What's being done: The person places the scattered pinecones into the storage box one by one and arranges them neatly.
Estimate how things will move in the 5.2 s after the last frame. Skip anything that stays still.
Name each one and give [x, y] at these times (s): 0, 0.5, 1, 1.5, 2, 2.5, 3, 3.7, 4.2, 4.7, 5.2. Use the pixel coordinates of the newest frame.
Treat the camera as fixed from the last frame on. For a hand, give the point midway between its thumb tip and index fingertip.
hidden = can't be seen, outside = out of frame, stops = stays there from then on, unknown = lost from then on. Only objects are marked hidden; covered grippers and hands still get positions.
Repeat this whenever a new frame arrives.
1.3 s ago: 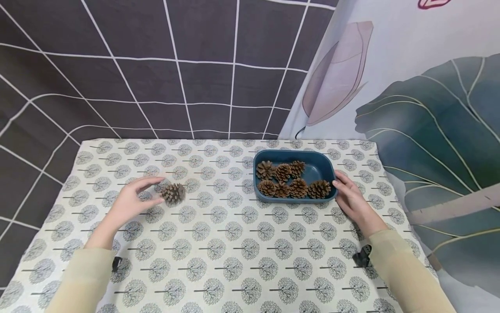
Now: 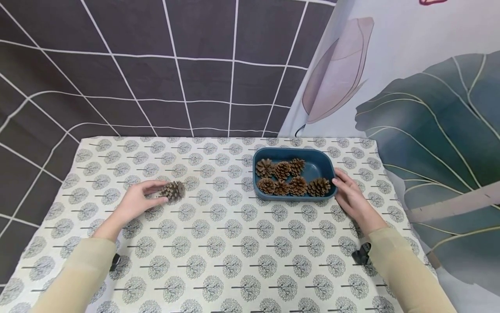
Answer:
brown pinecone: [173, 190] [175, 190] [177, 187] [190, 182] [215, 175] [236, 169] [262, 164] [298, 161] [314, 161] [314, 163] [316, 167]
left hand: [169, 191] [172, 190] [173, 188] [187, 183] [211, 174] [233, 167] [260, 161] [299, 158] [317, 157] [320, 160] [324, 164]

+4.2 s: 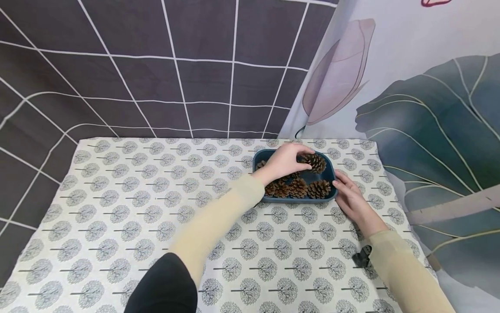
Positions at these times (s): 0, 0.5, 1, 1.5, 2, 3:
left hand: [317, 159] [321, 162] [324, 166] [323, 169] [321, 170] [321, 166]

